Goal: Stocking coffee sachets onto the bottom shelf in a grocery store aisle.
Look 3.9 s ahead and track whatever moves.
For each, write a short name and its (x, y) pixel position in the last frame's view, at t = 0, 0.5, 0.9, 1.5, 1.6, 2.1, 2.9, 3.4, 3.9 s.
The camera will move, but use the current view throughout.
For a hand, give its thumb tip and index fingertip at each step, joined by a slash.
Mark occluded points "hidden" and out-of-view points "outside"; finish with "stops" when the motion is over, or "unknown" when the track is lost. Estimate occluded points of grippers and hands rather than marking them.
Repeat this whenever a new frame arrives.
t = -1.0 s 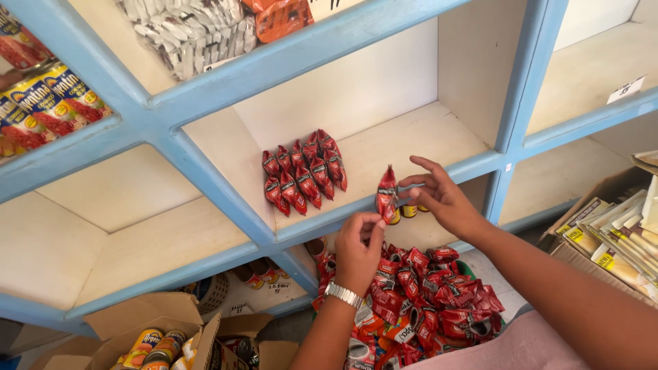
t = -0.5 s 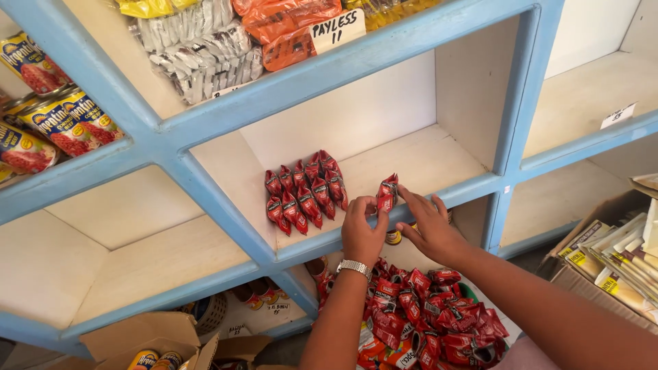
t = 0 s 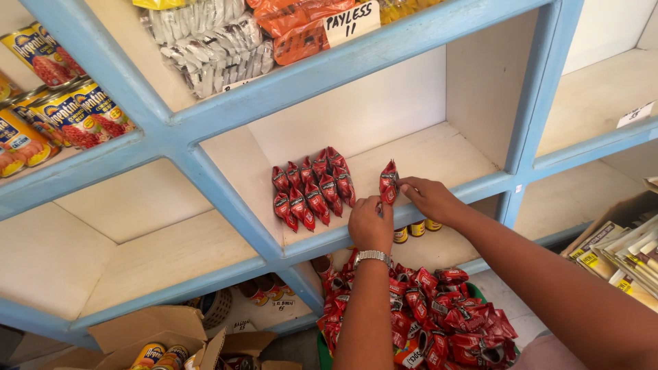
red coffee sachet: (389, 183) (362, 176) (349, 170) (341, 161) (341, 161) (335, 157) (340, 152) stops
left hand: (385, 202)/(381, 202) (373, 194)/(372, 197) (372, 191)/(360, 185) (373, 196)/(348, 174) (374, 196)/(349, 172) (378, 200)/(348, 171) (374, 192)/(376, 193) (383, 211)/(382, 194) (390, 298)/(386, 279)
right hand: (403, 187)/(398, 181) (375, 179)/(374, 172) (365, 174)/(365, 169) (359, 164)/(360, 160) (359, 163)/(360, 158) (355, 160)/(354, 152) (365, 150)/(368, 136) (386, 199)/(383, 180) (386, 233)/(370, 198)

